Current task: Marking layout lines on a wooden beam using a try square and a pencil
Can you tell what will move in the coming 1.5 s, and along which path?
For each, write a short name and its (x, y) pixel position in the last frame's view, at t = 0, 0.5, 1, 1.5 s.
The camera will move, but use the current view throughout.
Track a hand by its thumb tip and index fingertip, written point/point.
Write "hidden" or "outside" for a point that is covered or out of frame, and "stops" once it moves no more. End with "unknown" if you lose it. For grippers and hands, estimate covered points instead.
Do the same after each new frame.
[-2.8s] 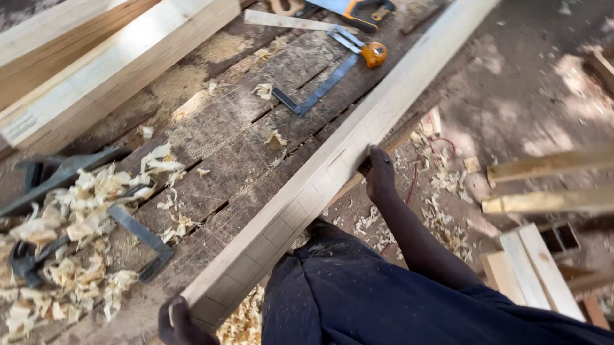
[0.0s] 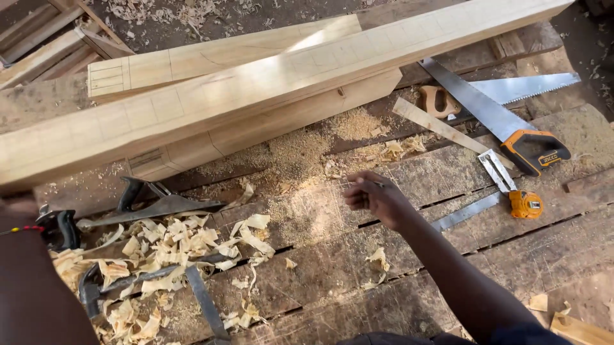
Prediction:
pencil: (379, 184) (396, 249) (454, 286) outside
right hand: (358, 180)/(346, 181) (377, 244)/(375, 246) (439, 280)/(433, 270) outside

